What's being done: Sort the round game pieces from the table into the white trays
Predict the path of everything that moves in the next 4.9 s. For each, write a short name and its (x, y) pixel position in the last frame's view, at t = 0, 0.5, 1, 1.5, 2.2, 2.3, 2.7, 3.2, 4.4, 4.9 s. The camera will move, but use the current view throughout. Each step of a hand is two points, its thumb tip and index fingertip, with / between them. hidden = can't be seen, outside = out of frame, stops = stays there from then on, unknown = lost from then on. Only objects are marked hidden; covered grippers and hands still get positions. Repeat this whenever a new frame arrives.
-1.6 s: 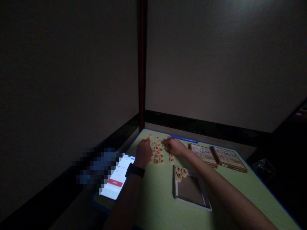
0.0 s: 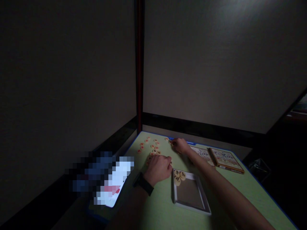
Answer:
round wooden game piece: (172, 144) (179, 149) (188, 173) (190, 176) (187, 187) (186, 188) (184, 184) stops
left hand: (169, 164)/(169, 165) (170, 153)/(172, 149) (190, 175)/(190, 173) (190, 176)/(190, 176) (173, 163)/(175, 162) (171, 165)/(174, 164) (173, 170)/(176, 174) stops
right hand: (175, 146)/(171, 145) (179, 151)/(175, 147) (189, 177)/(184, 171) (190, 178)/(185, 174) (192, 192)/(184, 185) (192, 194)/(183, 187) (190, 189)/(184, 186) stops

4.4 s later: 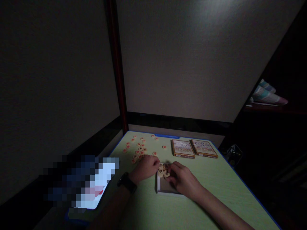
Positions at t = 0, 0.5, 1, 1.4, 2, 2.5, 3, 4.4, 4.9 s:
round wooden game piece: hidden hidden (155, 157) (155, 157) (153, 157) (153, 157) (151, 158) (159, 182) (158, 181)
left hand: (157, 164)/(161, 168) (157, 163)/(162, 168) (142, 148)/(143, 146) (133, 148)/(134, 150) (141, 149)/(142, 149) (142, 150)/(143, 151) (140, 152)/(143, 150) (152, 161)/(157, 159) (152, 164)/(157, 162)
right hand: (172, 178)/(169, 175) (172, 177)/(169, 176) (174, 175)/(170, 172) (174, 162)/(172, 163) (156, 157)/(152, 158) (157, 160)/(153, 159) (155, 160)/(151, 158) (169, 187)/(166, 183) (167, 181)/(164, 183)

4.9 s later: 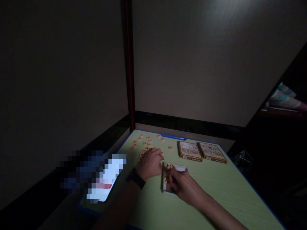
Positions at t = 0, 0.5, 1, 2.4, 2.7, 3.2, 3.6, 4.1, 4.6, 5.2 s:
round wooden game piece: (168, 180) (175, 182) (175, 182) (175, 182) (175, 182) (175, 182) (179, 184) (194, 189) hidden hidden
round wooden game piece: hidden hidden hidden hidden hidden hidden (154, 147) (174, 172) (177, 181) (174, 185)
left hand: (158, 163)/(164, 163) (145, 145)/(148, 144) (149, 149)/(149, 150) (146, 151)/(147, 148) (147, 151)/(147, 148) (148, 150)/(146, 148) (155, 149)/(154, 146) (175, 180)/(175, 166) (175, 184)/(175, 168) (164, 178)/(162, 174)
right hand: (173, 182)/(171, 183) (178, 175)/(178, 177) (190, 172)/(188, 167) (182, 180)/(180, 177) (182, 180)/(179, 176) (180, 185)/(176, 182) (177, 188)/(171, 187) (189, 185)/(183, 188) (179, 187)/(173, 182) (179, 191)/(174, 189)

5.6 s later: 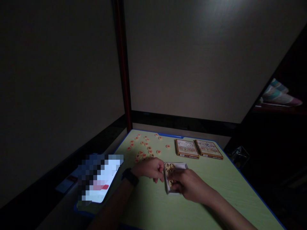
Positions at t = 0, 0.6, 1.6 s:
right hand: (176, 188)/(168, 187) (176, 186)/(170, 182) (174, 184)/(169, 180)

